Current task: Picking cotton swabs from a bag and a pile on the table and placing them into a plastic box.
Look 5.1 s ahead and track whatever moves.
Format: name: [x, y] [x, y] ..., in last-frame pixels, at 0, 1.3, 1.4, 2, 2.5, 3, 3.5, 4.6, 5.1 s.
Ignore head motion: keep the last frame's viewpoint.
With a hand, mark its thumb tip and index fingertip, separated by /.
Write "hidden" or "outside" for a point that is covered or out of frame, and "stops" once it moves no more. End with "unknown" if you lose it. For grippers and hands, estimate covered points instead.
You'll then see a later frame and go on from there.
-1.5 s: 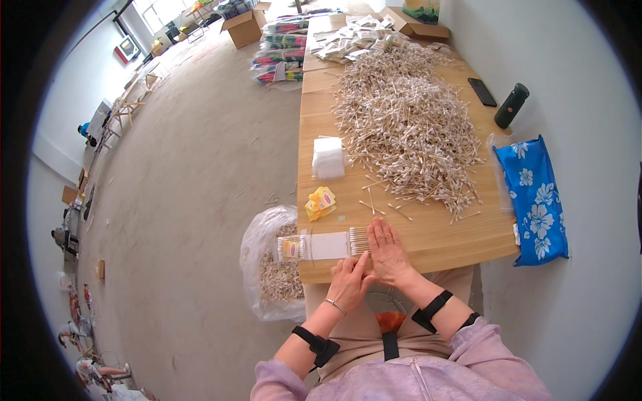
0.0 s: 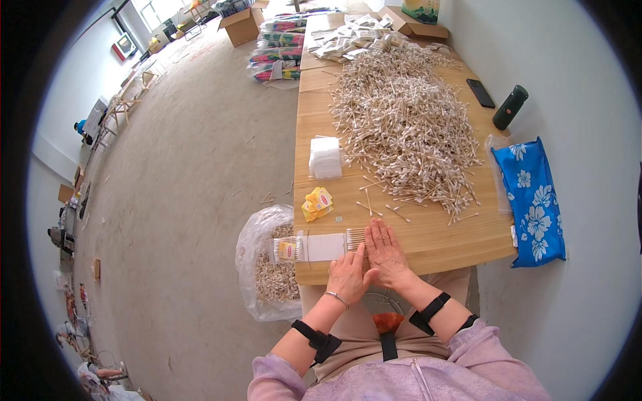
row of cotton swabs: [358, 239] [358, 240] [358, 240] [357, 241] [358, 247] [356, 249] [342, 251] [321, 249] [315, 249]
left hand: [374, 271]/[360, 244] [364, 259]/[357, 234] [363, 259]/[355, 233] [360, 256]/[355, 232] [349, 228]/[346, 220] [337, 235]/[336, 223] [323, 237]/[328, 224] [317, 241]/[315, 226] [282, 237]/[282, 231]
right hand: [367, 260]/[370, 227] [364, 262]/[370, 228] [363, 264]/[370, 228] [360, 265]/[370, 228] [351, 274]/[370, 227] [349, 274]/[368, 230] [338, 276]/[352, 240] [319, 274]/[331, 238] [315, 272]/[330, 234]

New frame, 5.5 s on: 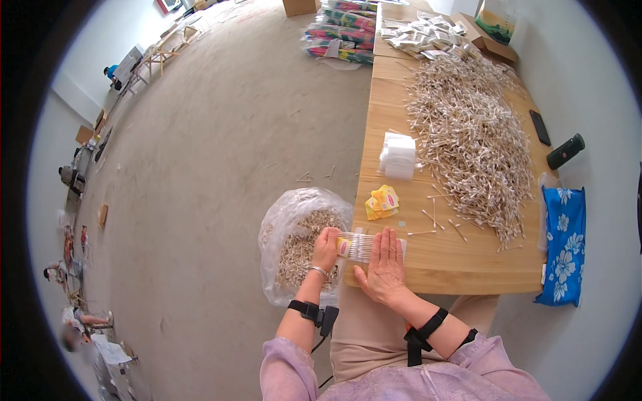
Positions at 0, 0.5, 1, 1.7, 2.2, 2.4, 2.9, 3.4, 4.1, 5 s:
single cotton swab: [421, 234] [421, 234] [421, 234] [421, 234] [421, 234] [421, 234] [421, 234] [429, 251] hidden [429, 255]
single cotton swab: [434, 213] [434, 213] [434, 213] [434, 213] [434, 213] [434, 213] [438, 225] [441, 237] [441, 228] hidden
small bunch of cotton swabs: hidden hidden hidden hidden hidden hidden [441, 200] [450, 239] [449, 240] [451, 232]
left hand: [332, 227]/[340, 232] [334, 227]/[338, 237] [335, 227]/[338, 233] [334, 226]/[338, 232] [331, 228]/[345, 228] [334, 226]/[346, 227] [356, 233]/[347, 217] [420, 254]/[424, 237] [424, 240]/[429, 229] [425, 256]/[426, 252]

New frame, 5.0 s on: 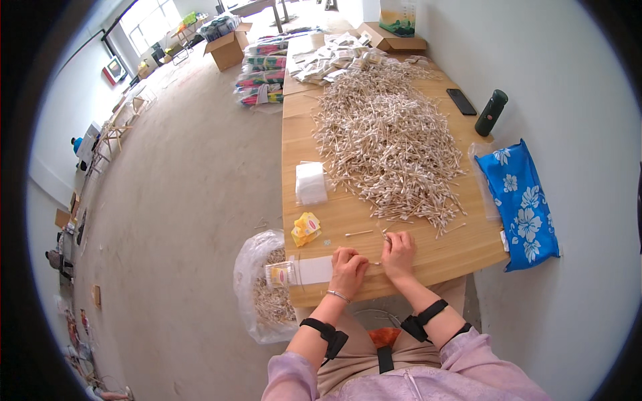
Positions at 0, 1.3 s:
single cotton swab: [359, 233] [342, 236]
left hand: [366, 265]/[365, 261] [339, 244]/[335, 241]

